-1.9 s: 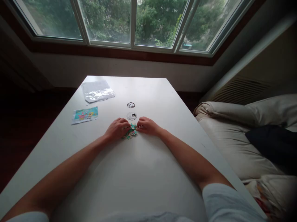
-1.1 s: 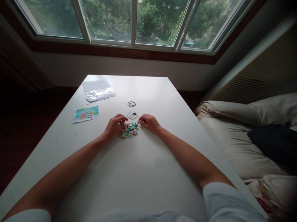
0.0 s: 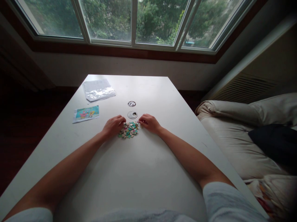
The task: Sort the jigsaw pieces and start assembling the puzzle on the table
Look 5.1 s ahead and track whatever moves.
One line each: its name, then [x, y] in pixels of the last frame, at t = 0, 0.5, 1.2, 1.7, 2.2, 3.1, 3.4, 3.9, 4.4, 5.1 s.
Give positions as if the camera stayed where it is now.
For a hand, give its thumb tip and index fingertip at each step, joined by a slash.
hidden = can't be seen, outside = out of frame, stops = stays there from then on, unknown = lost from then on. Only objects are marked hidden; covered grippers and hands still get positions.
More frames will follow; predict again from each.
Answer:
left hand: [123, 122]/[125, 123] [125, 126]/[126, 126] [123, 125]/[125, 125] [123, 123]/[123, 123] [127, 136]/[130, 127] [126, 127]/[130, 127] [125, 124]/[129, 124] [122, 121]/[125, 121] [119, 120]/[121, 121] [122, 122]/[123, 122]
right hand: [140, 122]/[140, 123] [140, 122]/[140, 123] [140, 122]/[140, 123] [135, 132]/[132, 123] [134, 131]/[132, 127] [138, 126]/[135, 126] [139, 124]/[137, 125] [144, 118]/[143, 117] [140, 124]/[141, 124] [138, 127]/[139, 127]

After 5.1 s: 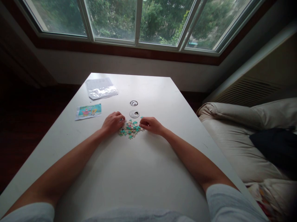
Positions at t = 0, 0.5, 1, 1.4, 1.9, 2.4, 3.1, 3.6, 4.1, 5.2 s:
yellow patterned jigsaw piece: hidden hidden hidden hidden hidden hidden hidden [129, 124] [124, 115] hidden
left hand: [125, 121]/[125, 121] [127, 123]/[126, 122] [127, 122]/[127, 124] [123, 117]/[124, 116] [123, 126]/[124, 126] [122, 122]/[120, 124] [130, 124]/[132, 124] [130, 123]/[131, 124] [123, 115]/[124, 116] [130, 124]/[131, 125]
right hand: [140, 126]/[142, 127] [145, 120]/[143, 120] [143, 122]/[142, 122] [141, 131]/[141, 127] [142, 123]/[142, 124] [147, 118]/[146, 117] [144, 130]/[146, 130] [148, 116]/[149, 118] [148, 116]/[148, 117] [138, 128]/[137, 128]

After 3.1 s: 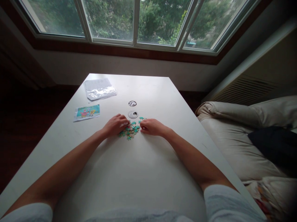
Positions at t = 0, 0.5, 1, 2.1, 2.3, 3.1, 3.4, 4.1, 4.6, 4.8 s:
yellow patterned jigsaw piece: hidden [128, 124] [122, 116] hidden hidden hidden hidden [123, 117] stops
left hand: [128, 125]/[130, 125] [128, 124]/[129, 125] [121, 116]/[122, 116] [129, 125]/[129, 125] [127, 123]/[128, 124] [127, 124]/[127, 125] [130, 130]/[129, 128] [131, 131]/[130, 131] [131, 130]/[129, 131] [130, 129]/[127, 129]
right hand: [143, 130]/[145, 131] [146, 116]/[147, 119] [147, 116]/[146, 117] [136, 128]/[136, 129] [138, 124]/[137, 125] [138, 123]/[138, 124] [134, 134]/[132, 129] [135, 131]/[135, 129] [138, 133]/[137, 128] [137, 131]/[138, 130]

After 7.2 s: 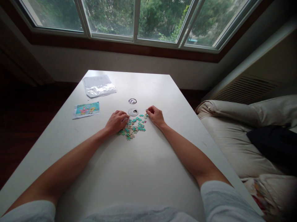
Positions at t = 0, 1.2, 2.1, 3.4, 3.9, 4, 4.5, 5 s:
left hand: [128, 120]/[130, 118] [128, 120]/[130, 119] [128, 120]/[130, 119] [128, 123]/[131, 120] [133, 131]/[136, 128] [134, 133]/[137, 129] [134, 128]/[133, 129] [124, 121]/[124, 122]
right hand: [147, 111]/[148, 112] [146, 113]/[144, 112] [149, 110]/[148, 112] [140, 126]/[141, 123] [143, 118]/[144, 119] [146, 117]/[146, 117] [145, 118]/[147, 120] [137, 127]/[135, 125]

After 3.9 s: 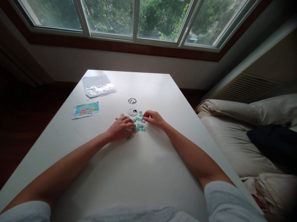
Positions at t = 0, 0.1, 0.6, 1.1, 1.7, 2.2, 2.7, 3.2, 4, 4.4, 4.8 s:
left hand: [133, 131]/[136, 128] [134, 133]/[137, 129] [133, 128]/[133, 130] [124, 121]/[123, 122] [126, 123]/[126, 122] [128, 126]/[127, 126] [128, 125]/[128, 126] [129, 128]/[128, 126] [126, 121]/[127, 122] [126, 122]/[127, 122] [128, 126]/[128, 126]
right hand: [143, 118]/[144, 119] [145, 116]/[146, 117] [145, 118]/[146, 120] [136, 127]/[135, 125] [133, 129]/[131, 128] [135, 125]/[135, 126] [136, 125]/[136, 125] [137, 126]/[137, 126] [138, 126]/[136, 126] [133, 129]/[130, 126] [134, 128]/[132, 127]

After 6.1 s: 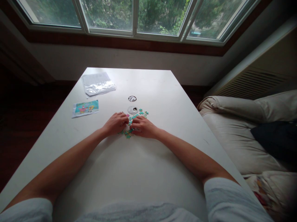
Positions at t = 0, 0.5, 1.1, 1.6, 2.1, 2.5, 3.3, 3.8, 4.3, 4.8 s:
left hand: [125, 124]/[127, 125] [125, 124]/[128, 125] [125, 124]/[128, 125] [126, 125]/[128, 126] [132, 132]/[131, 130] [132, 130]/[131, 130] [132, 128]/[131, 129] [127, 124]/[128, 124] [115, 113]/[115, 113] [116, 114]/[118, 114]
right hand: [132, 132]/[131, 130] [132, 133]/[132, 131] [134, 129]/[134, 127] [136, 124]/[136, 121] [144, 114]/[144, 112] [143, 116]/[144, 114] [143, 115]/[144, 114] [143, 116]/[143, 114] [142, 116]/[142, 116] [135, 126]/[134, 124]

